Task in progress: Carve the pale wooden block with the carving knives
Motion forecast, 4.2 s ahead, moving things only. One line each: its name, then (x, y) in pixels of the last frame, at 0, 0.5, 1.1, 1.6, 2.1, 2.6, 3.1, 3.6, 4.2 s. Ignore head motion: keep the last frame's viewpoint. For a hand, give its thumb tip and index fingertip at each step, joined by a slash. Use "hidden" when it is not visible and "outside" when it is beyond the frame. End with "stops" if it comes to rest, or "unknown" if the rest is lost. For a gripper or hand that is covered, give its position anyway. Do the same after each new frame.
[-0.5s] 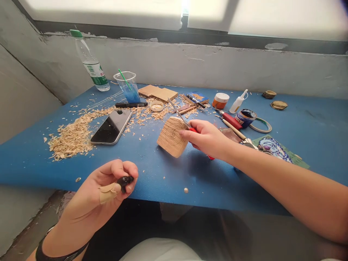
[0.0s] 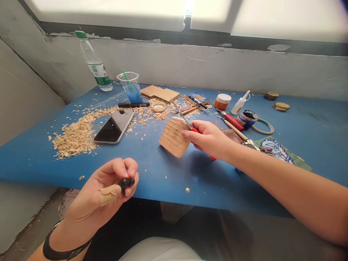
small black earbud-like piece: (126, 184) (135, 188) (145, 186) (147, 185) (149, 183) (150, 182) (149, 183) (153, 188) (151, 185)
left hand: (126, 184)/(122, 180) (137, 189)/(136, 186) (149, 192)/(146, 181) (147, 192)/(137, 197) (151, 189)/(148, 182) (151, 189)/(144, 192) (154, 189)/(148, 182) (155, 193)/(154, 181) (154, 190)/(158, 174)

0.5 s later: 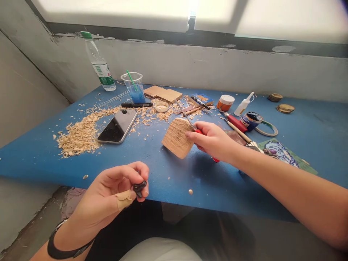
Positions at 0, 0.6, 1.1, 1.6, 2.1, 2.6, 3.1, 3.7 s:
small black earbud-like piece: (139, 188) (149, 187) (151, 186) (153, 184) (153, 182) (152, 184) (157, 189) (155, 186)
left hand: (141, 190)/(140, 186) (153, 192)/(150, 182) (150, 192)/(141, 198) (154, 190)/(151, 182) (155, 190)/(148, 193) (158, 190)/(151, 183) (159, 194)/(158, 182) (158, 190)/(162, 175)

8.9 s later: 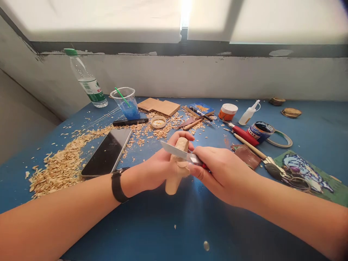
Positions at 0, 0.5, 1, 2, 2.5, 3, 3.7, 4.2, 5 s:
pale wooden block: (177, 165) (181, 162) (180, 165) (162, 159) (162, 160) (166, 167) (161, 162) (164, 155) (166, 158)
red-handled carving knife: (195, 159) (192, 174) (196, 165) (175, 139) (179, 146) (184, 158) (176, 157) (183, 146) (182, 160)
left hand: (198, 168)/(195, 140) (203, 179)/(198, 139) (209, 180)/(198, 147) (178, 149)/(181, 132) (174, 143)/(181, 134) (180, 158)/(183, 135) (175, 153)/(179, 129) (171, 130)/(180, 133) unknown
right hand: (188, 167)/(200, 171) (198, 177)/(206, 181) (206, 170)/(216, 177) (172, 149)/(184, 150) (168, 159)/(182, 157) (169, 173)/(187, 165) (168, 167)/(182, 166) (177, 151)/(188, 159) (171, 164)/(190, 170)

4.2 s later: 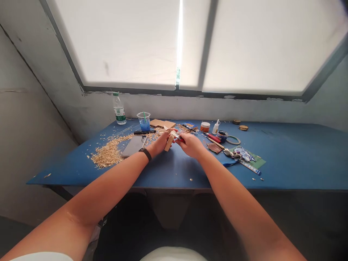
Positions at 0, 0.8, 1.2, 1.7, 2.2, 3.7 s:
pale wooden block: (170, 142) (170, 144) (170, 145) (171, 145) (171, 143) (166, 148)

